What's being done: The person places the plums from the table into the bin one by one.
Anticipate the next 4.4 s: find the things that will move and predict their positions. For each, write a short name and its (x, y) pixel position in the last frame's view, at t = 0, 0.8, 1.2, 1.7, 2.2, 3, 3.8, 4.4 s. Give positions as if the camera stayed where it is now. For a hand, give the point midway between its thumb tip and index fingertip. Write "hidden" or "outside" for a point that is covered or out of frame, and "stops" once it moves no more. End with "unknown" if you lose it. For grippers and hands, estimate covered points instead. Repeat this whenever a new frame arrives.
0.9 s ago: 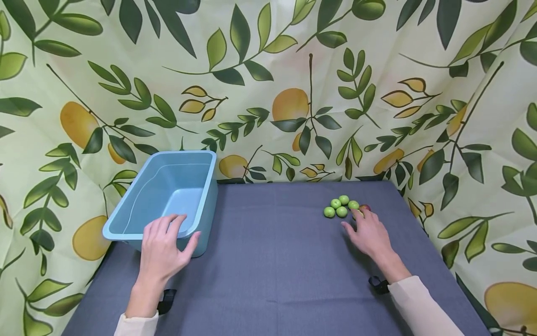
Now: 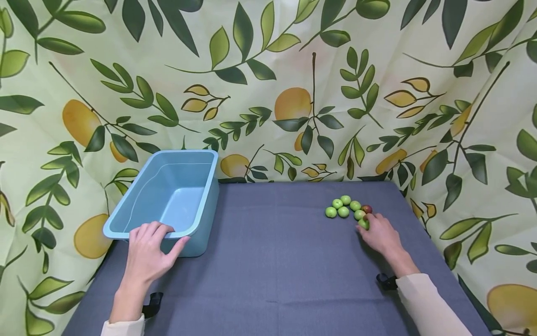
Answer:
light blue plastic bin: (168, 201) (168, 200) (174, 201) (183, 201) (193, 200) (205, 201) (213, 201) (215, 202)
green plum: (363, 224) (365, 227) (363, 228) (360, 227) (358, 227) (352, 223) (345, 213) (332, 201)
left hand: (179, 240) (182, 241) (189, 240) (201, 240) (213, 241) (228, 241) (237, 242) (240, 241)
right hand: (365, 225) (368, 230) (367, 231) (362, 229) (360, 228) (354, 225) (347, 213) (332, 202)

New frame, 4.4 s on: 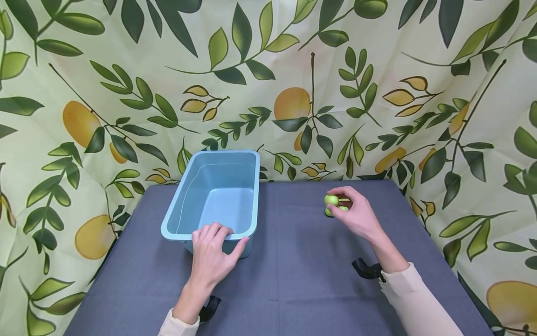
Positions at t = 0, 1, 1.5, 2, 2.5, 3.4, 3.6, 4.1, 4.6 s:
green plum: (331, 200) (286, 187) (260, 187) (244, 194) (231, 204) (207, 224) (207, 224) hidden hidden
right hand: (332, 201) (286, 188) (259, 189) (244, 194) (259, 193) (300, 198) (311, 200) (328, 203) (328, 210)

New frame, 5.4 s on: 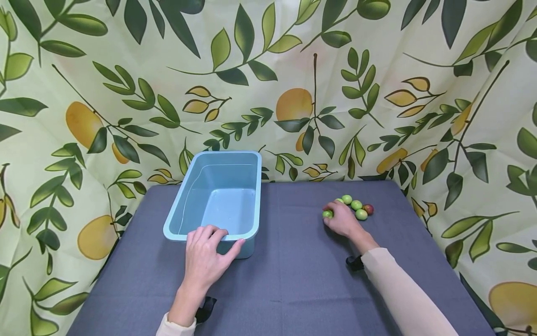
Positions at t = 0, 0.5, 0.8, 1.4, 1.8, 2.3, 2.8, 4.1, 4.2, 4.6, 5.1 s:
green plum: (327, 214) (324, 214) (320, 213) (311, 205) (300, 202) (285, 199) (263, 197) hidden hidden hidden hidden
right hand: (328, 216) (325, 215) (320, 213) (312, 206) (300, 203) (283, 201) (261, 200) (259, 201) (263, 201) (276, 200) (295, 202)

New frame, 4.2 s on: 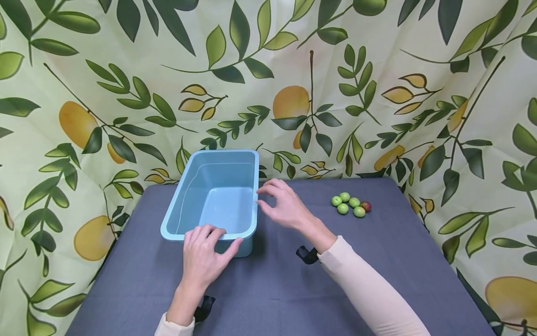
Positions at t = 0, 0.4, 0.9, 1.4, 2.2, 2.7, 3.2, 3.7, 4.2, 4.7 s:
right hand: (260, 199) (274, 199) (293, 200) (311, 199) (338, 203) (341, 206) (341, 209) (343, 214) (341, 215) (335, 213)

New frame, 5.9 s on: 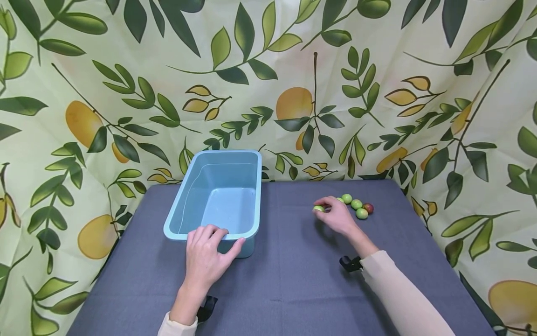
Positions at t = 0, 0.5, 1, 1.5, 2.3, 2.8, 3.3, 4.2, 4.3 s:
green plum: (318, 209) (312, 205) (307, 203) (299, 198) (281, 191) (268, 190) (256, 194) hidden hidden
right hand: (318, 209) (311, 205) (306, 203) (297, 197) (281, 191) (266, 189) (254, 193) (246, 197) (248, 196)

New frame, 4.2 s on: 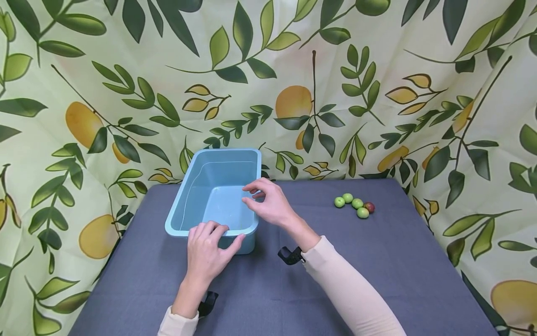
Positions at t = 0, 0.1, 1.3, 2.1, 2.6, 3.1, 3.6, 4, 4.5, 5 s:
green plum: (339, 202) (339, 202) (339, 202) (339, 202) (339, 202) (339, 202) (339, 202) (336, 203) (334, 207) (330, 209)
right hand: (245, 197) (247, 196) (281, 192) (311, 194) (327, 196) (335, 200) (337, 203) (339, 204) (337, 209) (331, 211)

